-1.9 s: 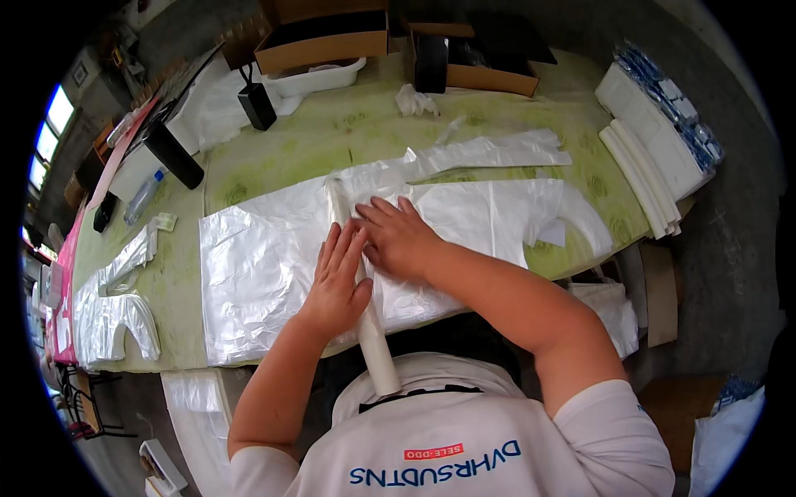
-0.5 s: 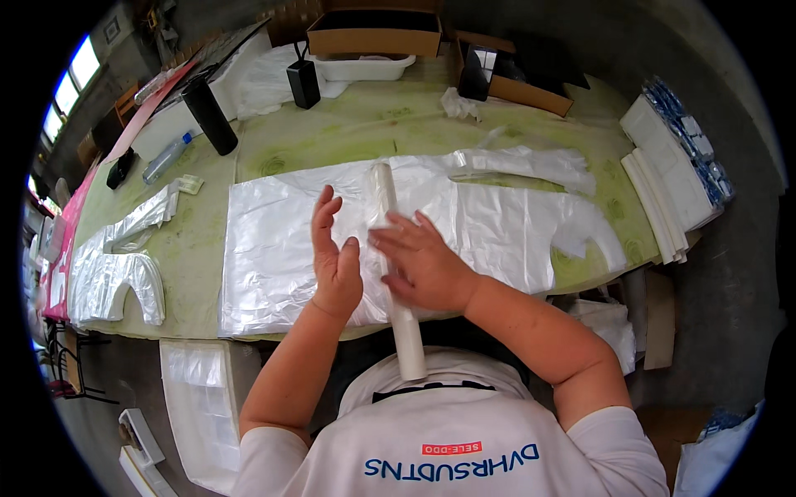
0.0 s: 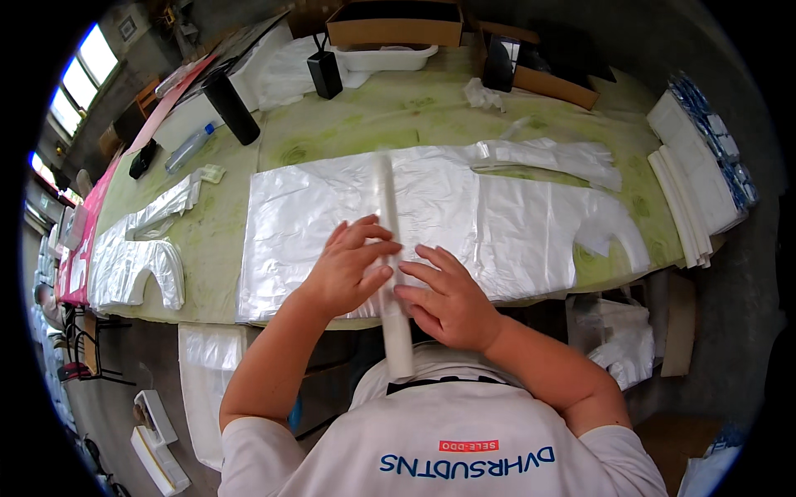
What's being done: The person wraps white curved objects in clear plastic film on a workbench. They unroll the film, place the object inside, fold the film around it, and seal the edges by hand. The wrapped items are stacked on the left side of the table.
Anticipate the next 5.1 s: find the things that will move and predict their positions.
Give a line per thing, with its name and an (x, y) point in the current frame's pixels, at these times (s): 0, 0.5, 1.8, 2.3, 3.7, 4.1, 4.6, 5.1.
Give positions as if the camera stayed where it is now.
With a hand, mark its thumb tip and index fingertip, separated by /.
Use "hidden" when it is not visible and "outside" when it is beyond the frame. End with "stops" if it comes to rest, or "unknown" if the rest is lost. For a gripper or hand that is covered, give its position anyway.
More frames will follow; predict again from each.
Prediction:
white plastic tube: (391, 266) (339, 262) (395, 298) (407, 300) (464, 282) (456, 279) (456, 278) (487, 311)
translucent plastic bag: (383, 236) (336, 238) (392, 250) (405, 271) (445, 256) (440, 255) (441, 252) (437, 248)
left hand: (386, 266)/(391, 245) (322, 280)/(329, 249) (385, 280)/(380, 252) (433, 366)/(375, 310) (405, 195)/(394, 204) (396, 187)/(393, 196) (389, 172)/(392, 183) (380, 184)/(380, 182)
right hand: (417, 307)/(403, 292) (430, 351)/(417, 343) (447, 317)/(429, 308) (429, 329)/(426, 340) (504, 329)/(496, 314) (494, 318)/(486, 303) (496, 323)/(488, 305) (509, 372)/(515, 342)

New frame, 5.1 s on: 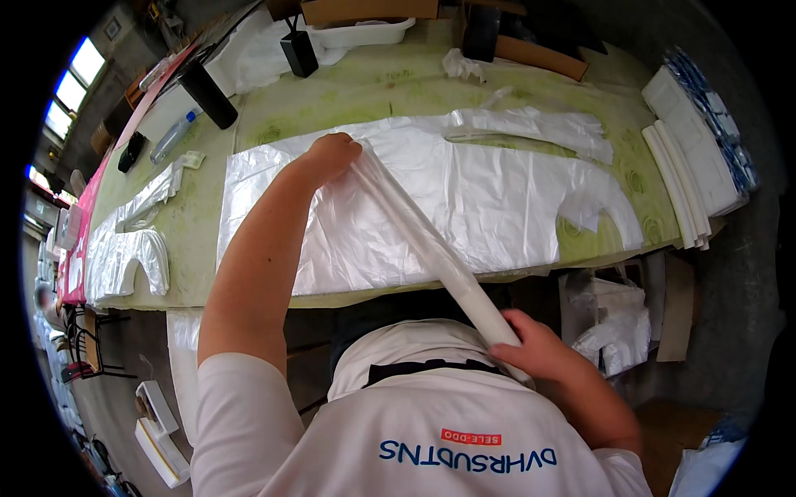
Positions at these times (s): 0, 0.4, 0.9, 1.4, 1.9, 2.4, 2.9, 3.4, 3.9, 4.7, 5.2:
white plastic tube: (463, 288) (520, 357) (494, 244) (466, 151) (460, 163) stops
translucent plastic bag: (413, 224) (399, 211) (400, 224) (400, 236) (394, 245) (392, 218) (394, 227) (408, 264) (402, 248) (404, 248) (395, 302)
left hand: (351, 160)/(353, 159) (360, 142)/(355, 135) (413, 306)/(428, 241) (400, 297)/(434, 278) (399, 307)/(421, 269) (381, 264)/(360, 209) (415, 281)/(400, 216) (383, 298)/(409, 255) (383, 265)/(380, 257) (420, 291)/(406, 233) (399, 296)/(412, 285)
right hand: (487, 353)/(495, 321) (559, 414)/(560, 387) (561, 313)/(564, 273) (521, 192)/(520, 156) (424, 279)/(412, 261) (406, 237)/(419, 238) (414, 249)/(421, 224) (449, 280)/(423, 265) (431, 261)/(432, 250) (426, 246)/(419, 211) (420, 313)/(412, 275)

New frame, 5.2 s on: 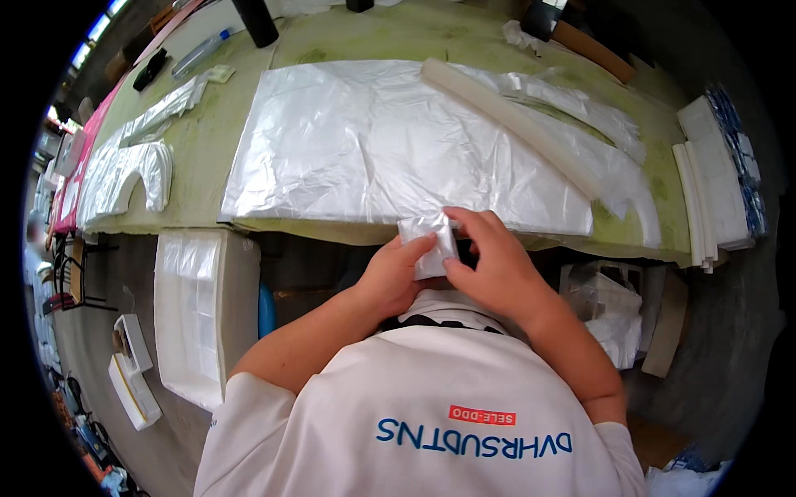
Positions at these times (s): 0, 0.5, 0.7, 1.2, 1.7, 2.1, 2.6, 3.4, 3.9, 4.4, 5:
white plastic tube: (515, 123) (515, 123) (515, 123) (515, 123) (515, 123) (515, 123) (499, 171) (491, 171) stops
translucent plastic bag: (428, 244) (434, 262) (353, 243) (192, 262) (203, 259) hidden hidden hidden hidden hidden hidden
translucent plastic bag: hidden hidden hidden hidden hidden hidden (458, 142) (519, 163) (525, 166) (530, 163) (532, 163)
left hand: (433, 239)/(445, 232) (419, 268)/(421, 257) (327, 251)/(330, 237) (176, 262)/(180, 249) (218, 255)/(221, 246) (171, 253)/(166, 243) (439, 201)/(456, 165) (551, 219)/(551, 202) (554, 213)/(548, 204) (550, 208)/(546, 203) (551, 191)/(545, 188)
right hand: (455, 258)/(453, 218) (452, 243)/(454, 230) (448, 246)/(446, 229) (423, 260)/(418, 249) (422, 261)/(417, 250) (549, 196)/(549, 171) (510, 258)/(529, 211) (518, 280)/(519, 260) (551, 269)/(558, 253) (546, 262)/(557, 237) (570, 201)/(581, 179)

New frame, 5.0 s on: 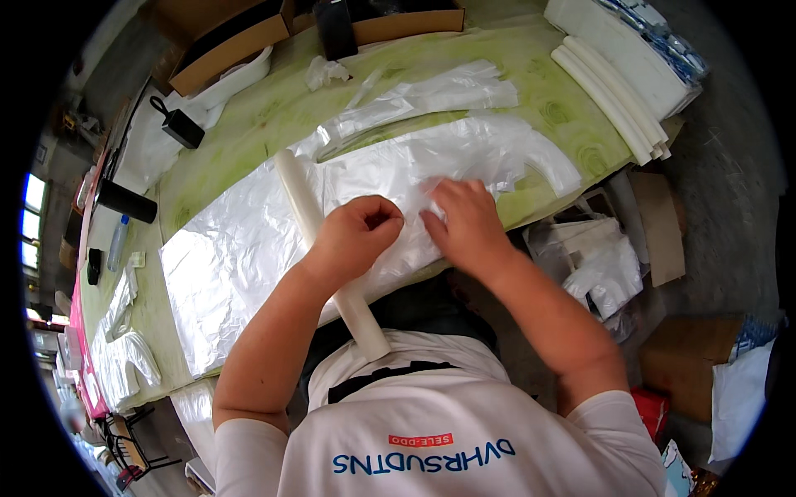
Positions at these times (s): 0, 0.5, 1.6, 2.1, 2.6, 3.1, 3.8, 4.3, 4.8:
white plastic tube: (323, 253) (323, 253) (323, 253) (323, 257) (309, 267) (287, 277) stops
translucent plastic bag: (367, 211) (386, 197) (342, 229) (315, 240) (304, 239) (324, 235) (321, 231) (295, 252) (307, 242)
left hand: (398, 226)/(396, 224) (451, 143)/(431, 136) (217, 269)/(215, 272) (323, 269)/(301, 224) (314, 242)/(312, 230) (298, 277)/(278, 226) (297, 277)/(288, 234) (301, 273)/(291, 231) (291, 273)/(275, 231)
right hand: (431, 217)/(429, 187) (456, 165)/(445, 124) (499, 153)/(515, 127) (361, 324)/(341, 308) (351, 306)/(334, 294) (305, 205)/(296, 176) (407, 165)/(400, 139) (277, 272)/(244, 231) (333, 207)/(333, 163)

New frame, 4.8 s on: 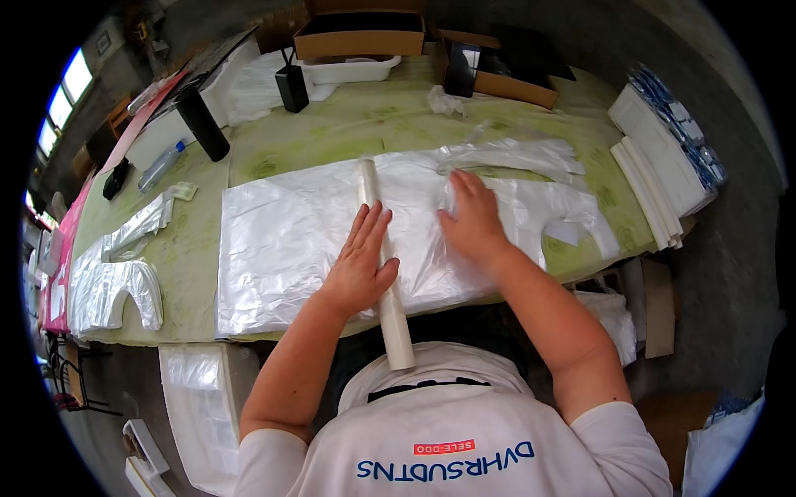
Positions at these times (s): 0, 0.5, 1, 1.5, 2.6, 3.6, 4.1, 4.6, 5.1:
white plastic tube: (383, 263) (380, 263) (339, 265) (257, 280) (365, 307) (378, 266) (383, 265) (423, 266) (426, 277)
translucent plastic bag: (404, 239) (372, 236) (335, 236) (257, 256) (353, 273) (358, 229) (356, 219) (398, 233) (403, 247)
left hand: (387, 260)/(387, 217) (386, 262)/(397, 250) (354, 282)/(358, 272) (278, 284)/(254, 248) (366, 290)/(331, 255) (413, 375)/(380, 304) (402, 276)/(339, 231) (337, 181)/(318, 162) (351, 186)/(366, 191)
right hand: (439, 217)/(451, 180) (370, 297)/(356, 283) (348, 373)/(335, 364) (386, 379)/(377, 374) (402, 320)/(387, 316) (415, 311)/(407, 295) (423, 340)/(419, 296) (467, 340)/(467, 293) (475, 352)/(472, 304)

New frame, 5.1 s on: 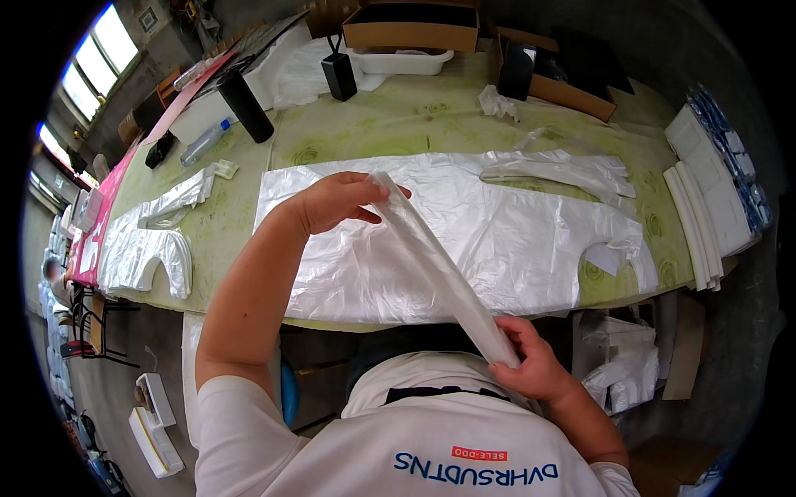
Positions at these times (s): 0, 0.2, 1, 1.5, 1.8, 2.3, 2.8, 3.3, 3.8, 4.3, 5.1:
white plastic tube: (454, 286) (457, 285) (502, 348) (549, 336) (473, 273) (494, 200) stops
translucent plastic bag: (433, 255) (432, 250) (437, 254) (430, 250) (421, 279) (423, 285) (421, 260) (424, 261) (433, 309) (437, 286) (433, 285)
left hand: (386, 186)/(403, 191) (381, 176)/(401, 184) (385, 181)/(379, 181) (441, 307)/(448, 241) (413, 350)/(448, 310) (419, 335)/(455, 328) (414, 301)/(386, 241) (442, 307)/(428, 241) (408, 335)/(442, 302) (414, 305)/(416, 293) (442, 316)/(436, 265)
right hand: (490, 370)/(496, 321) (487, 363)/(493, 316) (561, 447)/(567, 423) (575, 406)/(583, 375) (555, 314)/(556, 278) (522, 263)/(519, 228) (433, 281)/(436, 276) (431, 265)/(442, 244) (455, 333)/(455, 305) (456, 307)/(457, 296) (447, 286)/(450, 257)

